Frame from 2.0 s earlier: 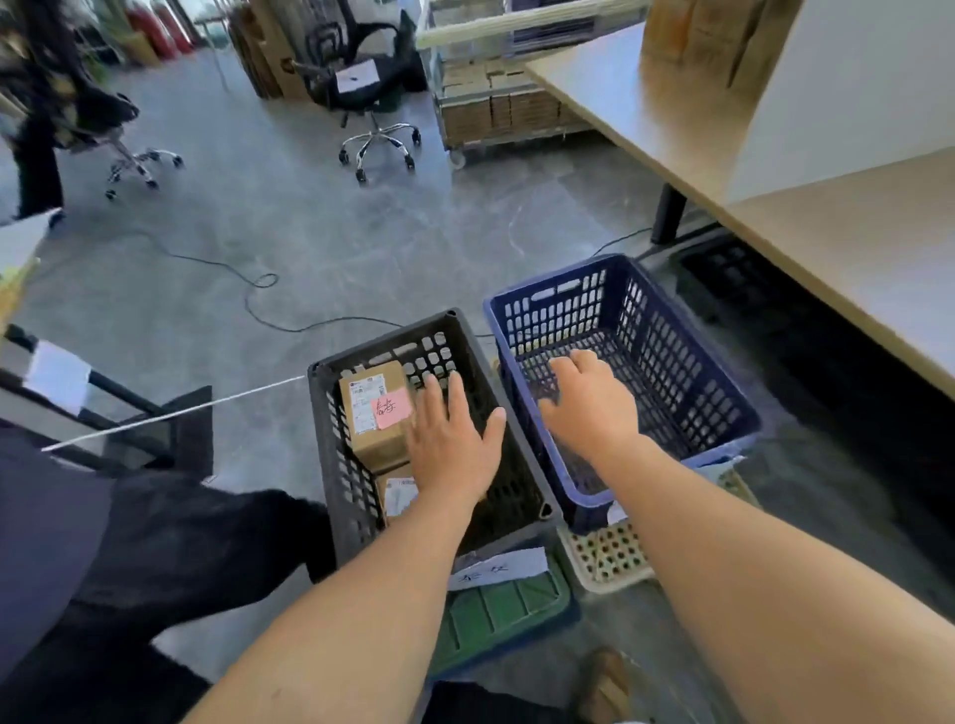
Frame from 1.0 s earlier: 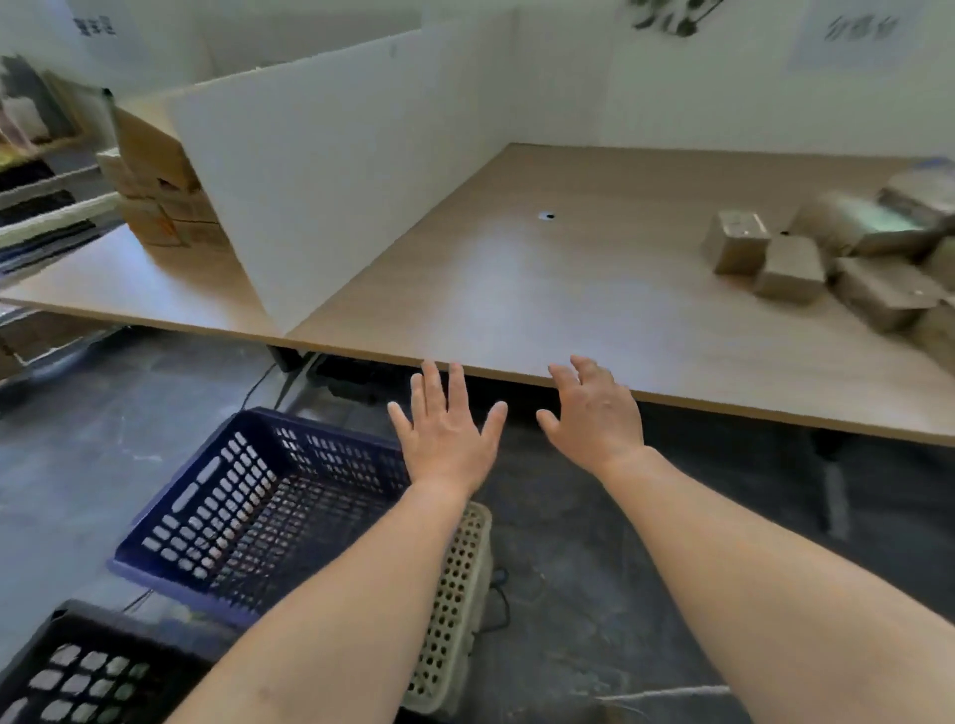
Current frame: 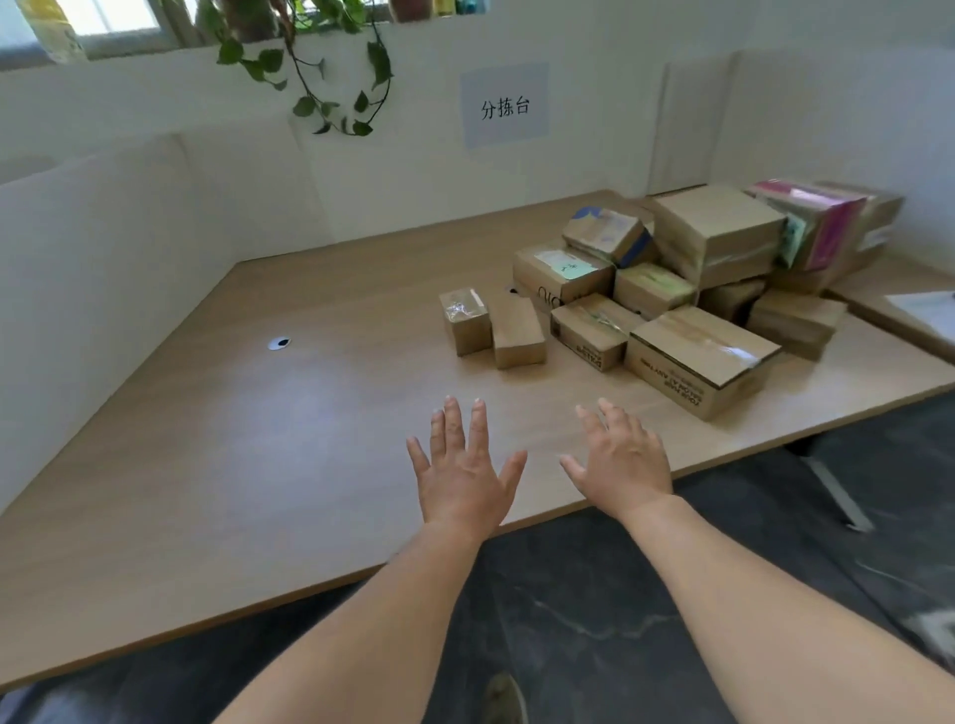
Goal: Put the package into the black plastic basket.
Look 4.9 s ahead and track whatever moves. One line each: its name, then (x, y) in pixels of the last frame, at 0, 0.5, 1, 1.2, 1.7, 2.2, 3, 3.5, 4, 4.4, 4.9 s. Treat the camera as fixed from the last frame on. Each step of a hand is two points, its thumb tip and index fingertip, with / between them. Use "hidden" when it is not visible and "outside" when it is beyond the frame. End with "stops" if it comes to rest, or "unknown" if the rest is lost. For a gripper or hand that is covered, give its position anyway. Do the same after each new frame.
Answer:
cardboard box with black print and green 泰安 note: (701, 361) (701, 361) (701, 361) (701, 361) (680, 377) (612, 376) (581, 386) (570, 405) (568, 409) (583, 393) (582, 395)
left hand: (519, 443)/(475, 393) (555, 344)/(522, 310) (603, 350)/(572, 318) (639, 348)/(603, 323) (655, 347)/(622, 356) (562, 323)/(557, 356) (536, 382)/(527, 389) (541, 427)/(515, 411) (517, 383)/(478, 368) (498, 369)/(474, 383) (532, 370)/(508, 377)
right hand: (558, 448)/(579, 394) (586, 351)/(606, 313) (667, 343)/(681, 312) (704, 329)/(725, 302) (707, 348)/(716, 357) (636, 320)/(635, 347) (611, 362)/(606, 356) (619, 411)/(604, 391) (627, 384)/(639, 407) (618, 369)/(643, 345) (616, 371)/(632, 349)

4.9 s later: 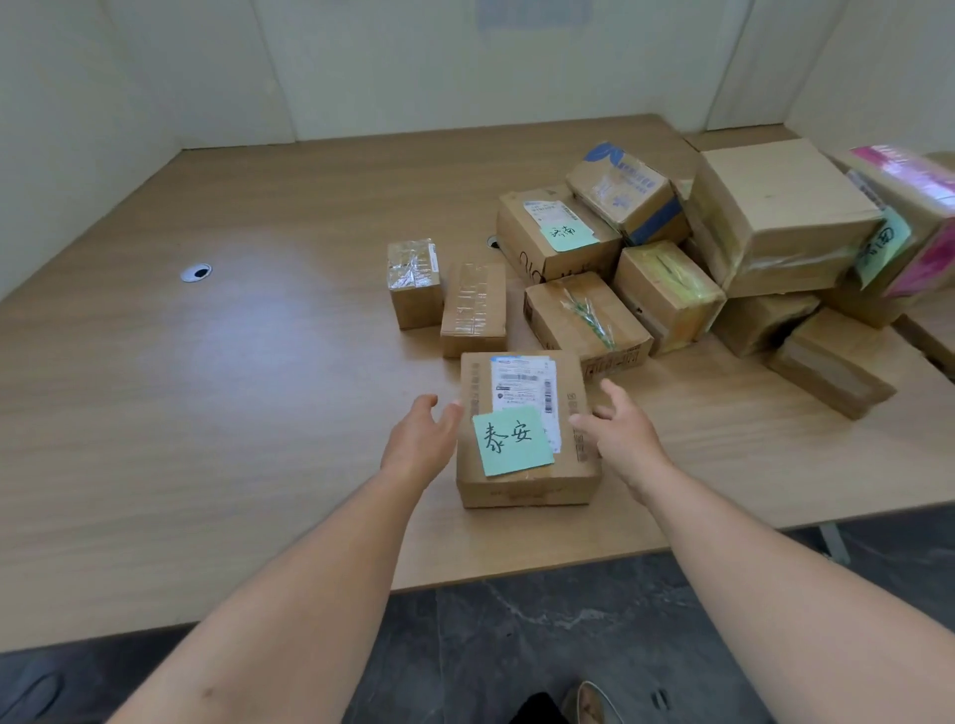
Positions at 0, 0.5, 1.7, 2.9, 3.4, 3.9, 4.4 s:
cardboard box with black print and green 泰安 note: (527, 427) (483, 443) outside hidden outside outside outside
left hand: (457, 396)/(433, 390) (450, 490)/(421, 425) outside unknown
right hand: (570, 415)/(604, 379) (526, 480)/(524, 407) outside unknown

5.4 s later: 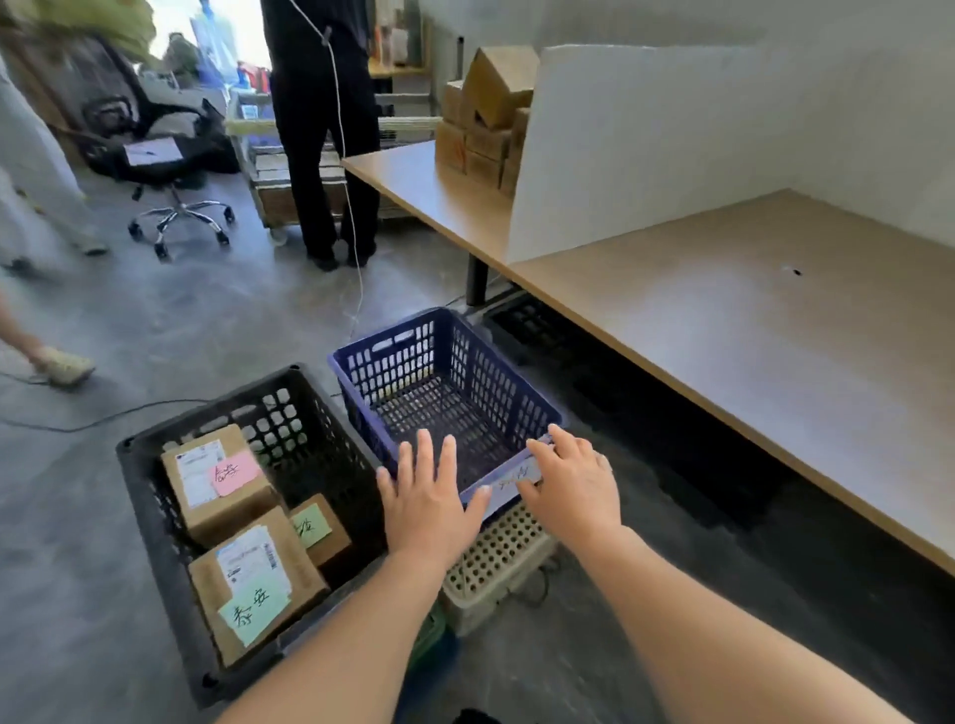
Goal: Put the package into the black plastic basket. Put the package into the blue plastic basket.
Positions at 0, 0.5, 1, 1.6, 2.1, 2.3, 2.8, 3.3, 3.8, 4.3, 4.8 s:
left hand: (485, 477)/(444, 425) (840, 519)/(784, 435) outside outside outside outside outside outside outside outside outside
right hand: (518, 472)/(527, 429) (872, 531)/(913, 465) outside outside outside outside outside outside outside outside outside

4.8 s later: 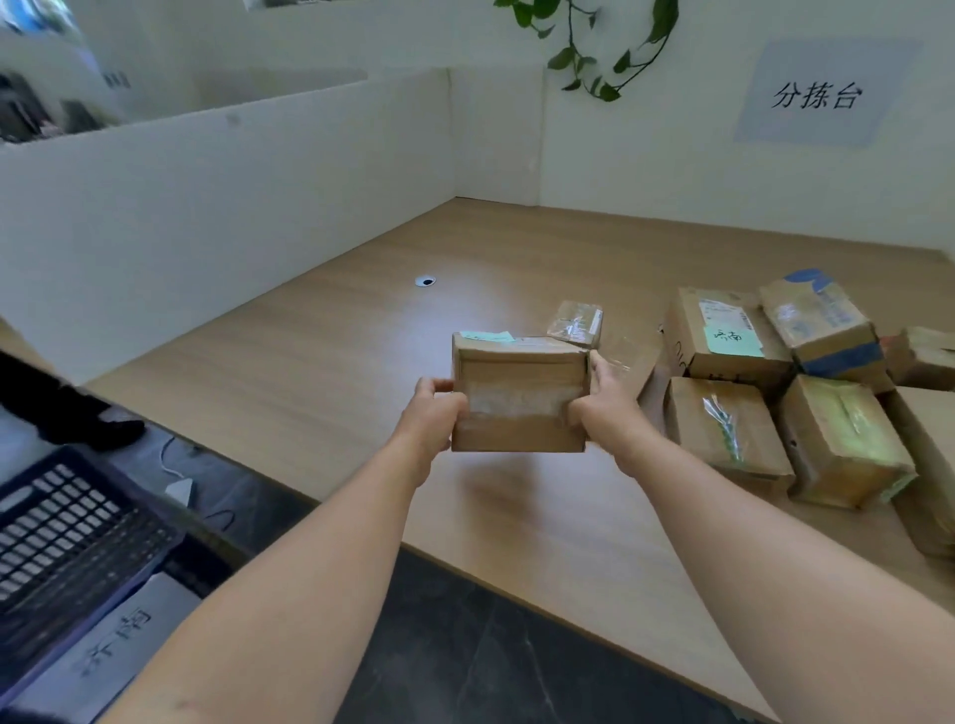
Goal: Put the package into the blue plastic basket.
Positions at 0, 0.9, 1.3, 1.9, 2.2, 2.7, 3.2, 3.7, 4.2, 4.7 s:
plain cardboard box with green 济南 note: (519, 393) (492, 442) (486, 453) (465, 460) (455, 465) (308, 443) (29, 505) outside outside (21, 556)
left hand: (467, 410)/(466, 390) (424, 458)/(388, 433) (446, 465)/(390, 460) (430, 452)/(368, 445) (449, 503)/(413, 453) (285, 513)/(254, 453) outside outside outside (1, 600)/outside
right hand: (570, 414)/(577, 354) (536, 453)/(539, 452) (543, 415)/(557, 394) (516, 446)/(513, 401) (490, 475)/(468, 433) (356, 471)/(332, 427) (90, 519)/(56, 475) (31, 504)/outside (37, 501)/outside (58, 550)/(32, 526)

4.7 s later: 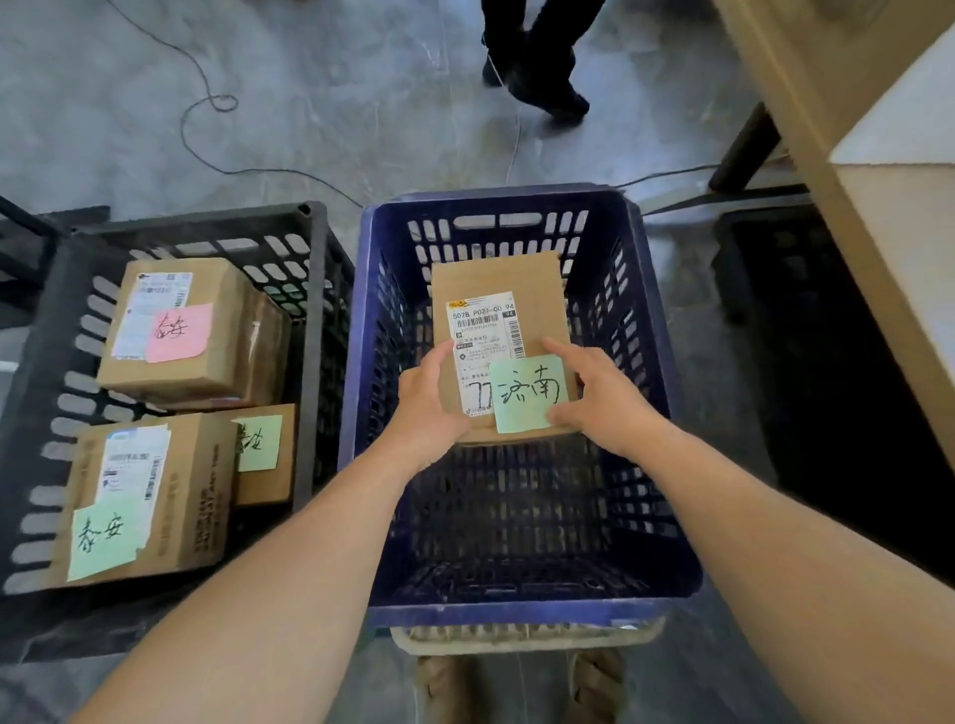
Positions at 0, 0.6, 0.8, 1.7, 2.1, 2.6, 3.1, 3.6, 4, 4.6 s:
plain cardboard box with green 济南 note: (504, 348) (458, 339) stops
left hand: (468, 421)/(450, 336) (434, 383)/(421, 339) (434, 384)/(421, 341) (561, 570)/(504, 463) outside unknown
right hand: (551, 412)/(545, 332) (487, 381)/(491, 325) (486, 378)/(492, 324) (664, 528)/(662, 426) outside unknown

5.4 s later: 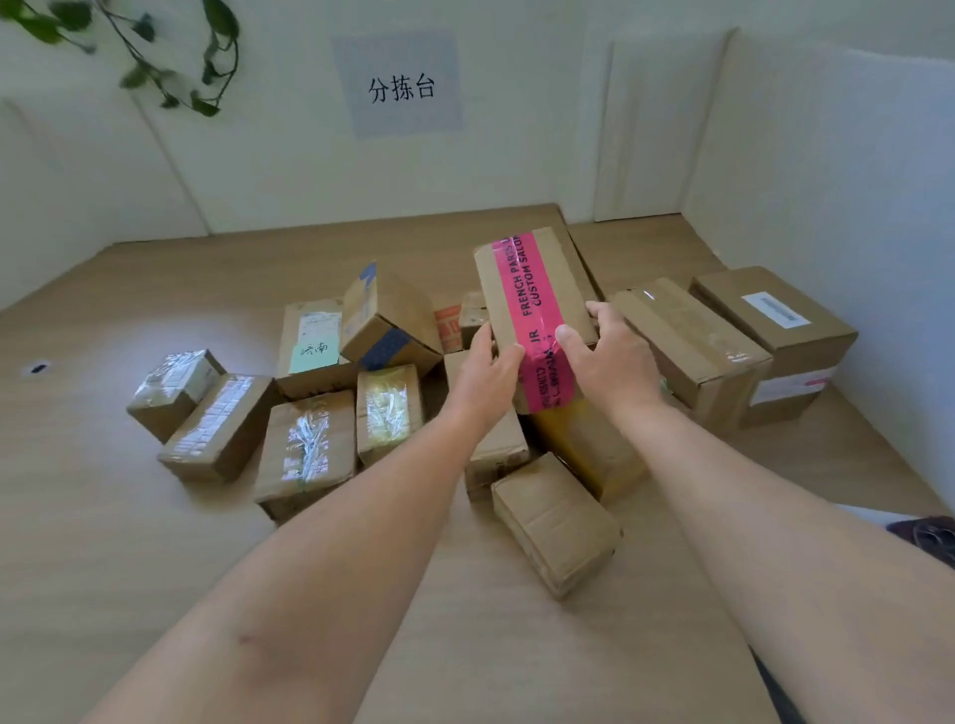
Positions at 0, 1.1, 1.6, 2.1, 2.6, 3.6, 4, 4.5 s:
cardboard box with pink tape: (536, 316) outside outside outside outside outside outside outside
left hand: (519, 343)/(522, 321) outside outside outside outside outside outside outside
right hand: (563, 322)/(588, 300) outside outside outside outside outside outside outside

